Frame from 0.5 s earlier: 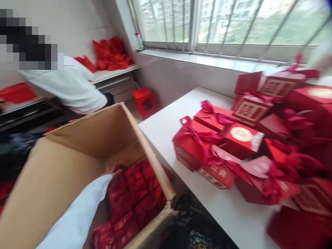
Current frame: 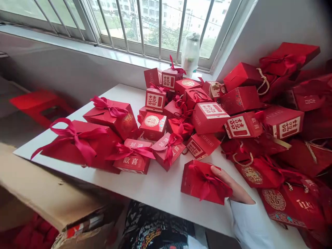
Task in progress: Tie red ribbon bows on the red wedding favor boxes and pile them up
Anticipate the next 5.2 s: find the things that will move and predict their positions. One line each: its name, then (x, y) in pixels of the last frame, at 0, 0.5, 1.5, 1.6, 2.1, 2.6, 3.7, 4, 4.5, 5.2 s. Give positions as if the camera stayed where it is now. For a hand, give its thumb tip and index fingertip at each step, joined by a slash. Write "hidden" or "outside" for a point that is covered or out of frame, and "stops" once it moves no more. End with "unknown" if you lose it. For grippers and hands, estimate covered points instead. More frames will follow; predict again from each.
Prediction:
plain red favor box with ribbon bow: (203, 182) (209, 179) (211, 170) (210, 170) (210, 168) (209, 168) (210, 168) stops
right hand: (209, 165)/(199, 167) (215, 166)/(206, 170) (227, 161)/(227, 159) (228, 161)/(229, 158) (223, 176)/(220, 175) (227, 185)/(223, 183) (221, 170)/(216, 167) (221, 170)/(216, 170) (223, 171)/(219, 171) (214, 184)/(204, 181)

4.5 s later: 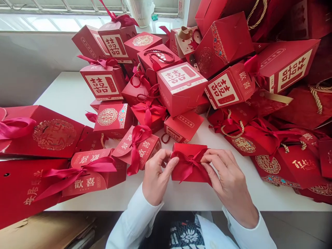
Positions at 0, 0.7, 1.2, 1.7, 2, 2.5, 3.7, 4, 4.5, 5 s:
left hand: (177, 156)/(175, 162) (179, 156)/(177, 162) (181, 158)/(178, 161) (182, 154)/(178, 163) (181, 155)/(178, 163) (178, 154)/(176, 163) (193, 169)/(200, 171) (193, 170)/(199, 170) (195, 164)/(201, 160) (193, 167)/(200, 168)
right hand: (206, 162)/(201, 163) (193, 190)/(182, 186) (219, 162)/(209, 157) (204, 157)/(200, 161) (209, 159)/(203, 163) (212, 158)/(203, 163) (205, 153)/(201, 156) stops

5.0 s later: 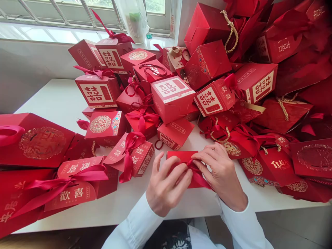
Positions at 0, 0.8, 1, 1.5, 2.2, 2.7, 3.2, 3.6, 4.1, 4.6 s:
left hand: (185, 171)/(192, 172) (185, 175)/(193, 173) (172, 165)/(172, 152) (166, 167)/(173, 168) (169, 160)/(176, 158) (166, 160)/(173, 159) (166, 160)/(173, 160) (167, 160)/(173, 156) (173, 178)/(175, 178) (179, 188)/(184, 191)
right hand: (196, 158)/(192, 161) (197, 159)/(191, 160) (199, 160)/(193, 156) (199, 160)/(192, 161) (200, 163)/(194, 161) (201, 164)/(196, 167) (201, 167)/(197, 170) (202, 166)/(198, 166) (194, 169)/(190, 166) (183, 160)/(182, 165)

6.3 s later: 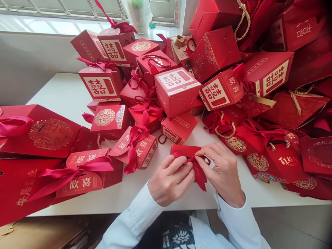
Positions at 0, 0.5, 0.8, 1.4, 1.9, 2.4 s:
left hand: (192, 171)/(194, 172) (178, 159)/(176, 149) (175, 157)/(180, 156) (174, 154)/(181, 156) (179, 165)/(175, 153) (175, 179)/(180, 185)
right hand: (200, 155)/(196, 159) (200, 158)/(190, 155) (198, 160)/(192, 160) (201, 161)/(196, 165) (210, 162)/(210, 151) (213, 158)/(209, 156)

